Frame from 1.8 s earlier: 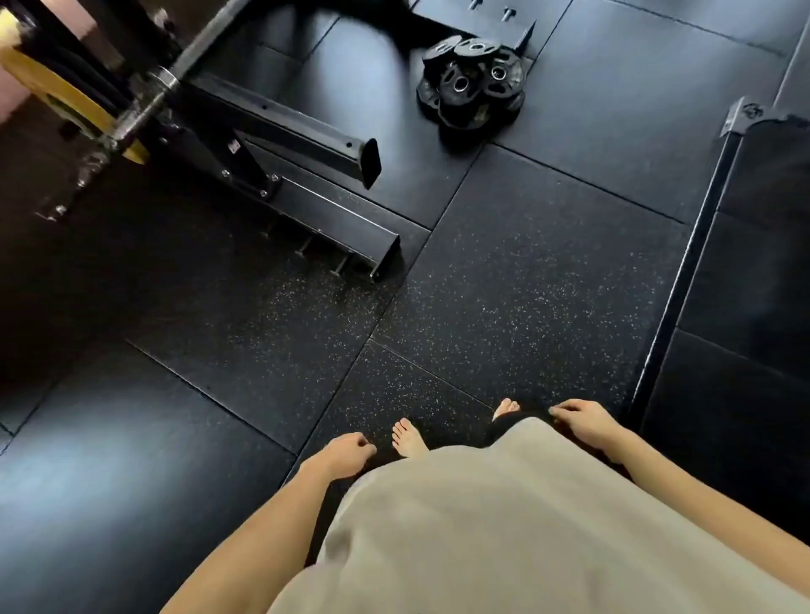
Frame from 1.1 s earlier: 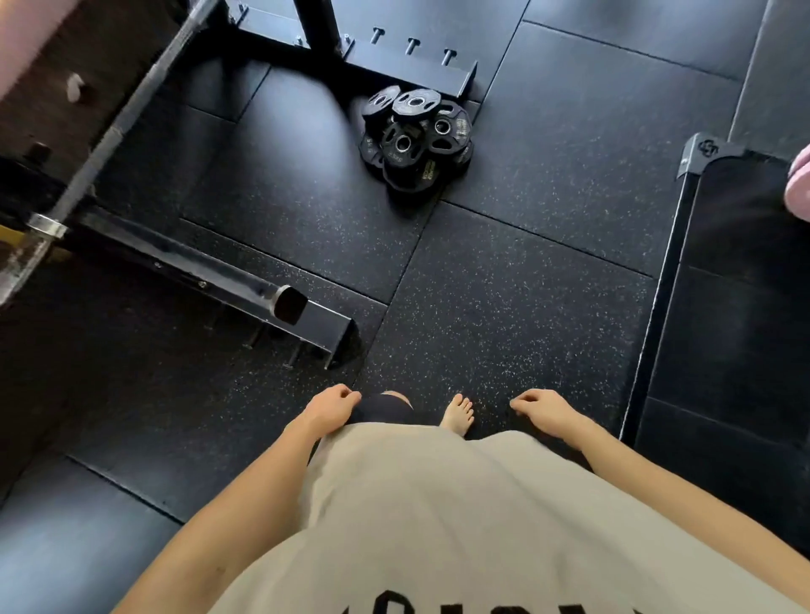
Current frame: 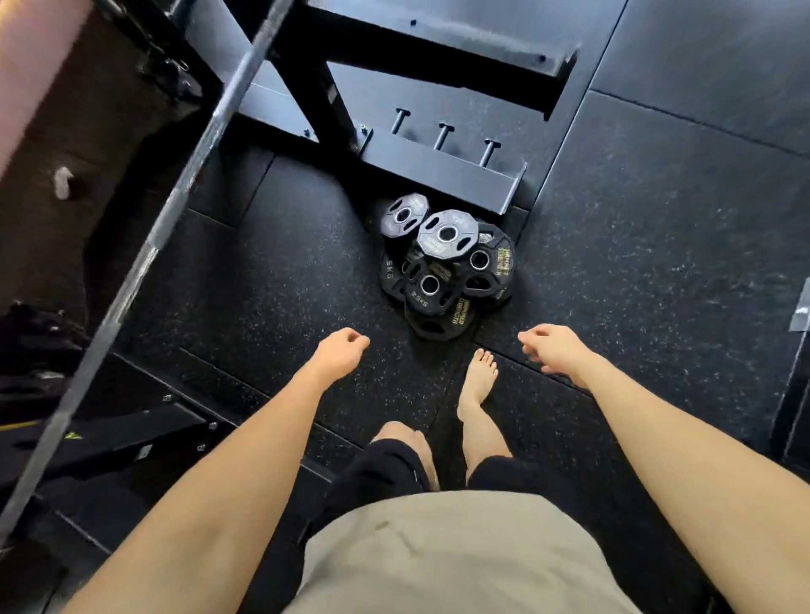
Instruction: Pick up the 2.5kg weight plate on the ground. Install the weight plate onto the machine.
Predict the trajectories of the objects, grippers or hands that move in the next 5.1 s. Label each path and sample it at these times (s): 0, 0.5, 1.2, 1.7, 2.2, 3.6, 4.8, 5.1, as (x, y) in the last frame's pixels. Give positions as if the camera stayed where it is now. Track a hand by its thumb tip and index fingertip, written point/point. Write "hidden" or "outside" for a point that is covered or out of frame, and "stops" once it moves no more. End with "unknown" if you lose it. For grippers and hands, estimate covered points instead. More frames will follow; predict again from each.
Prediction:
black 2.5kg weight plate: (448, 234) (448, 234) (446, 239) (429, 216) (355, 129) hidden hidden outside
left hand: (367, 336)/(364, 344) (410, 222)/(408, 233) (422, 230)/(423, 223) (401, 213)/(402, 214) (269, 118)/(293, 153) unknown
right hand: (521, 330)/(519, 338) (480, 231)/(479, 241) (461, 246)/(472, 245) (459, 214)/(465, 210) (409, 79)/(407, 99) unknown

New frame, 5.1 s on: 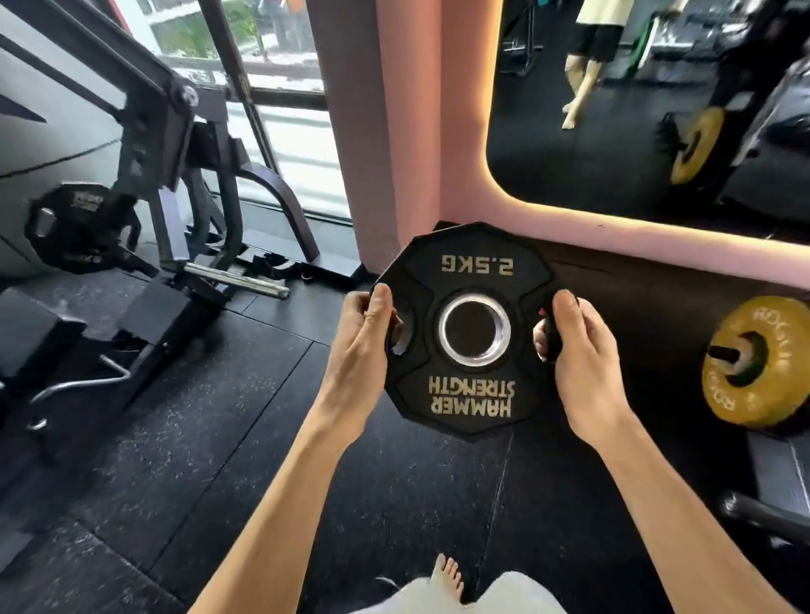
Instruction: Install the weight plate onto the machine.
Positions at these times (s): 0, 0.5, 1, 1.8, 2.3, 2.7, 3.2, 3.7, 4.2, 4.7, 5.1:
black 2.5kg weight plate: (473, 329) (459, 141) (530, 77) (715, 1) outside outside outside outside outside outside hidden
left hand: (378, 278)/(391, 308) (416, 112)/(417, 136) (508, 47)/(506, 73) outside/(713, 7) outside outside outside outside outside outside outside
right hand: (557, 285)/(539, 313) (513, 131)/(499, 145) (577, 68)/(568, 73) outside/(768, 11) outside outside outside unknown

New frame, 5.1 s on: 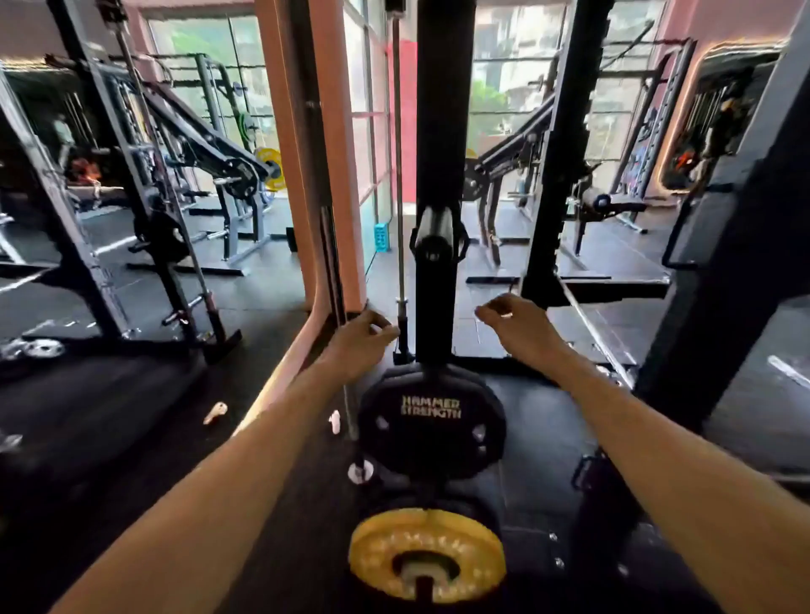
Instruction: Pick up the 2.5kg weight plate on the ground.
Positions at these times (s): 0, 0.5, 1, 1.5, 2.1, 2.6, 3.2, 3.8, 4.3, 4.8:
left hand: (398, 322)/(392, 330) outside outside outside outside outside outside outside outside outside
right hand: (477, 306)/(482, 315) outside outside unknown

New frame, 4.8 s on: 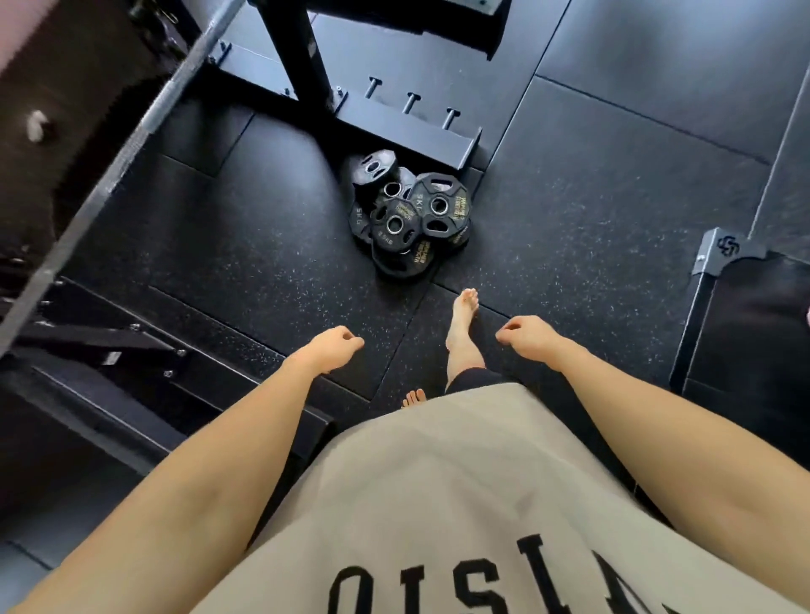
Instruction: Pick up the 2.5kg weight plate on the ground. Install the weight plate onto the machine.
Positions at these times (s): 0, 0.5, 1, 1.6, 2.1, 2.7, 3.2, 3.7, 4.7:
black 2.5kg weight plate: (395, 224) (395, 224) (395, 224) (395, 226) (394, 123) outside outside outside hidden
left hand: (361, 337)/(353, 344) (372, 215)/(367, 225) (371, 201)/(367, 203) (381, 213)/(380, 211) (362, 112)/(360, 111) outside outside unknown
right hand: (497, 333)/(496, 337) (466, 206)/(467, 214) (424, 215)/(426, 220) (412, 229)/(420, 235) (423, 128)/(424, 129) outside outside outside unknown

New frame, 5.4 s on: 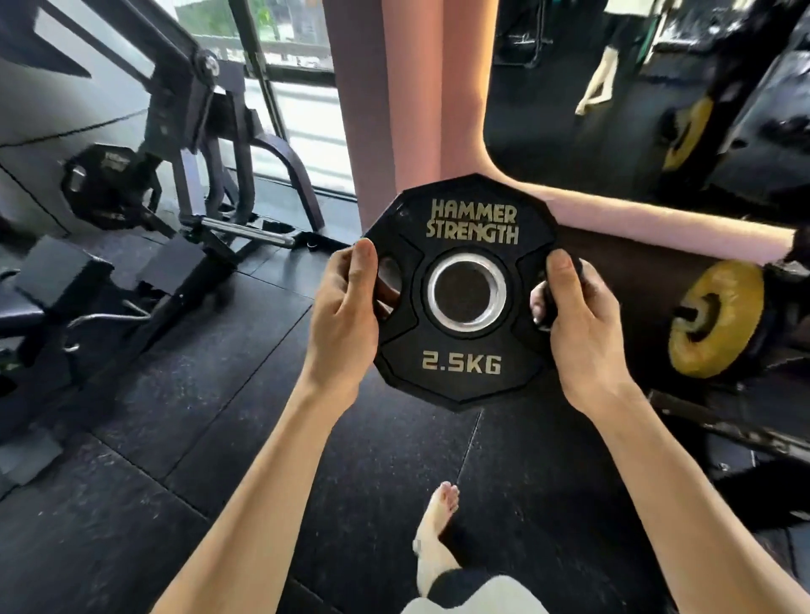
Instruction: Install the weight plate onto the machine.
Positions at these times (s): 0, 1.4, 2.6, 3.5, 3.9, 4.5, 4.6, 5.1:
black 2.5kg weight plate: (466, 292) (537, 16) outside outside outside outside outside outside
left hand: (362, 242)/(388, 262) outside/(521, 6) outside outside outside outside outside outside
right hand: (554, 254)/(543, 290) (574, 11)/(565, 21) outside outside outside outside outside outside

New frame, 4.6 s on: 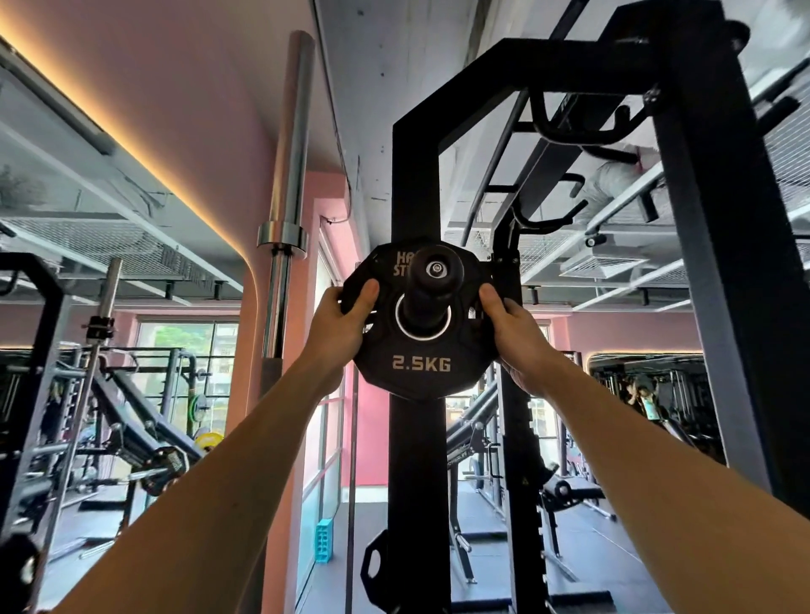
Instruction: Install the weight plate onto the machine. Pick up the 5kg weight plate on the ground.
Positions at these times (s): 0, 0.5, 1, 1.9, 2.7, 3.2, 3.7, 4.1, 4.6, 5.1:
black 2.5kg weight plate: (423, 318) (423, 322) (434, 332) hidden hidden hidden hidden hidden hidden hidden
left hand: (373, 280)/(366, 288) (373, 298)/(366, 309) outside unknown
right hand: (483, 284)/(467, 303) (479, 307)/(473, 340) (527, 605)/outside unknown

